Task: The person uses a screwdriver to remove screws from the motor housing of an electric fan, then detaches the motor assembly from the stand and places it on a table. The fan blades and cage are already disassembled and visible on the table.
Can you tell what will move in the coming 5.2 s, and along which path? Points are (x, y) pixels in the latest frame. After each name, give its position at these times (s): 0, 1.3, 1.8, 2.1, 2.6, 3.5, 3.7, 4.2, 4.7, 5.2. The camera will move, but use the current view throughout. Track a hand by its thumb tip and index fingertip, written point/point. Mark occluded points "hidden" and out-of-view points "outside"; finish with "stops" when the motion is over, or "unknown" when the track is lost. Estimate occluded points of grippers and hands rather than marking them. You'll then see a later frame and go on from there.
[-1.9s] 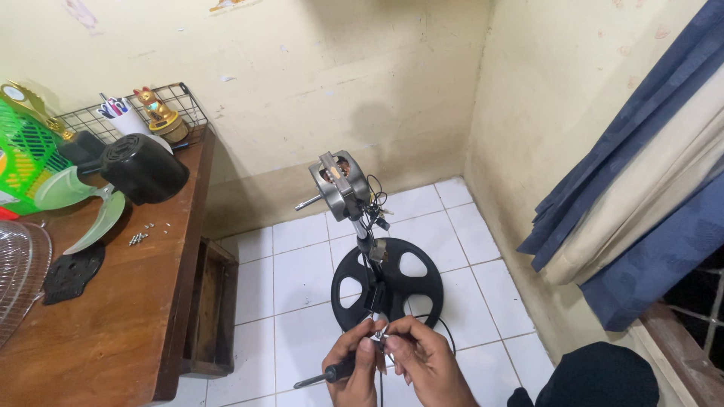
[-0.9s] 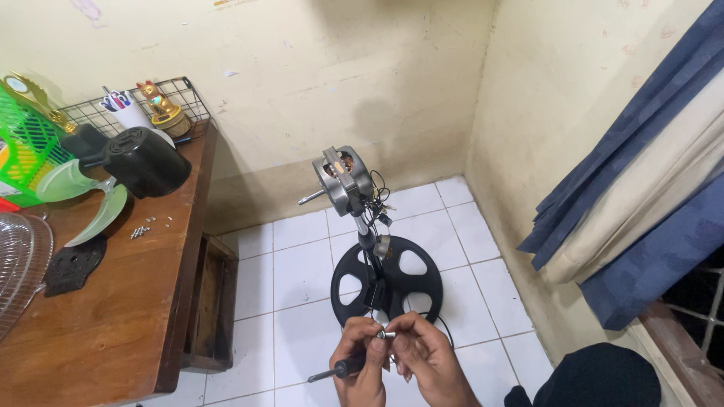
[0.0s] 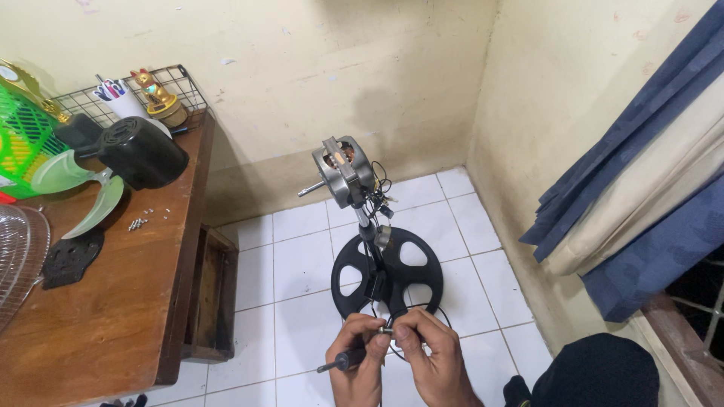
right hand: (397, 325)/(398, 335) (403, 325)/(402, 317) (399, 324)/(402, 325) (409, 315)/(407, 331) (400, 329)/(404, 323) (396, 334)/(394, 321) (399, 332)/(398, 320) stops

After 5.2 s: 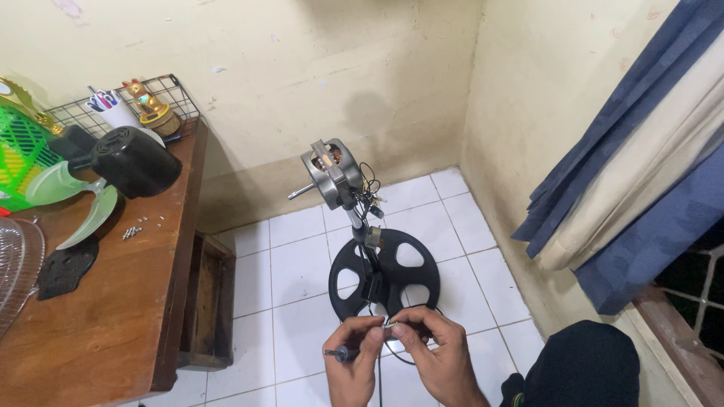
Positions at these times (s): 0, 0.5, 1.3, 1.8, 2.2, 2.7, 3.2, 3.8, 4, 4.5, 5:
black-handled screwdriver: (344, 354) (338, 357) (242, 351) (129, 314) (70, 274) (104, 243) (114, 240) (126, 276) (132, 291) (286, 307) (377, 195)
small metal screw with fitting: (387, 324) (378, 322) (256, 313) (121, 275) (66, 250) (102, 238) (112, 240) (112, 240) (112, 240) (112, 240) hidden
left hand: (380, 329)/(381, 323) (378, 329)/(367, 310) (277, 315)/(276, 304) (157, 277)/(165, 271) (97, 250)/(100, 248) (121, 239)/(117, 241) (126, 234)/(123, 242) (138, 266)/(136, 267) (142, 286)/(150, 279) (322, 326)/(274, 284) (306, 207)/(272, 178)
right hand: (395, 327)/(396, 323) (400, 322)/(394, 312) (285, 322)/(286, 311) (167, 281)/(169, 278) (124, 267)/(125, 259) (141, 271)/(142, 266) (140, 270)/(141, 265) (154, 273)/(152, 267) (161, 280)/(160, 271) (285, 313)/(282, 302) (380, 205)/(365, 194)

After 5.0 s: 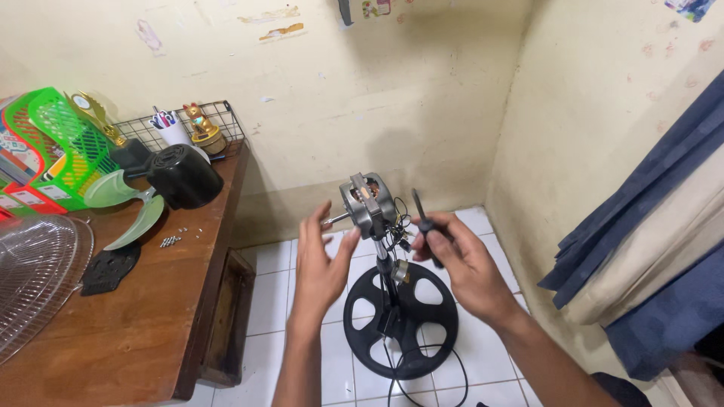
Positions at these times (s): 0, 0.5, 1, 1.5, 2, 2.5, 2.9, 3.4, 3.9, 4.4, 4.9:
black-handled screwdriver: (427, 227) (375, 183) (370, 188) (375, 206) (381, 196) (376, 191) (379, 186) (381, 184) (360, 198) (365, 205) (367, 202)
left hand: (357, 232)/(326, 202) (381, 209)/(344, 181) (355, 222)/(342, 186) (318, 229)/(331, 211) (380, 251)/(376, 248) (303, 247)/(311, 207) (357, 180)/(357, 154) (356, 199)/(337, 187) (354, 228)/(357, 230) (327, 266)/(327, 255) (366, 261)/(342, 253)
right hand: (429, 237)/(413, 225) (359, 197)/(360, 182) (357, 196)/(358, 177) (353, 206)/(376, 188) (358, 198)/(380, 181) (367, 195)/(368, 177) (373, 192)/(364, 167) (366, 190)/(380, 180) (351, 203)/(373, 189) (369, 217)/(349, 188) (371, 221)/(361, 209)

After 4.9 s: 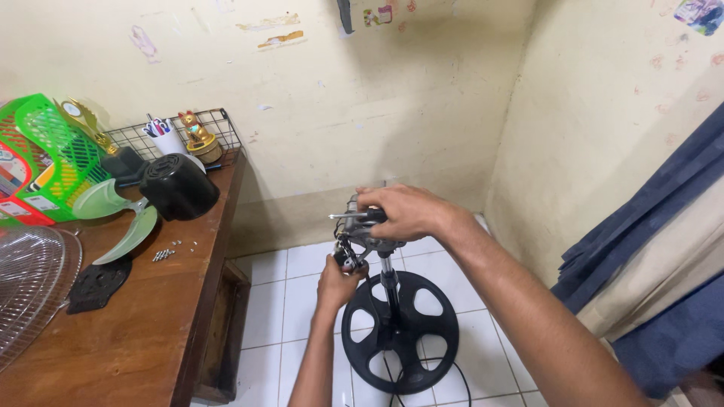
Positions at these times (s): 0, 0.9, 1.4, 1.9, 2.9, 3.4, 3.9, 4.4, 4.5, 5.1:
black-handled screwdriver: (372, 215) (463, 232) (463, 288) (452, 271) (425, 262) (426, 259) (425, 249) (426, 248) (426, 253) (426, 259)
left hand: (367, 272)/(342, 263) (387, 200)/(370, 176) (384, 190)/(378, 190) (373, 203)/(374, 194) (377, 211)/(378, 195) stops
right hand: (377, 235)/(366, 222) (449, 236)/(437, 235) (468, 285)/(456, 294) (450, 261)/(452, 277) (430, 251)/(428, 261) (430, 249)/(428, 258) (419, 242)/(428, 252) (416, 255)/(423, 253) (418, 262)/(430, 256) (425, 242)/(434, 240)

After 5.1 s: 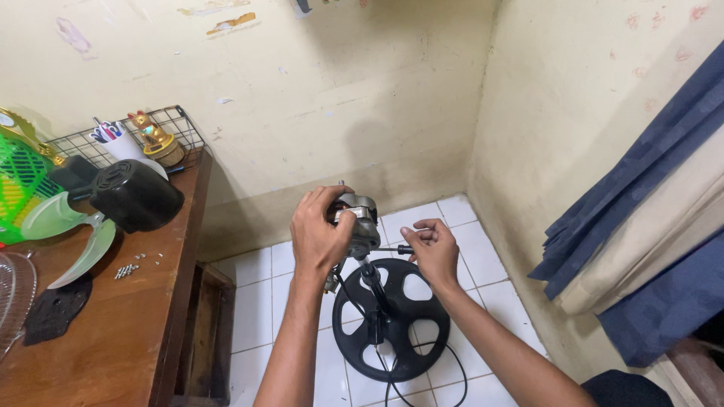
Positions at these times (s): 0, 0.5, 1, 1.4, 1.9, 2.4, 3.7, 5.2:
right hand: (405, 232)/(414, 229) (419, 218)/(416, 242) (406, 245)/(415, 249) (403, 223)/(416, 239) (402, 241)/(409, 238) (401, 231)/(414, 252) (401, 244)/(403, 241) (413, 241)/(409, 238)

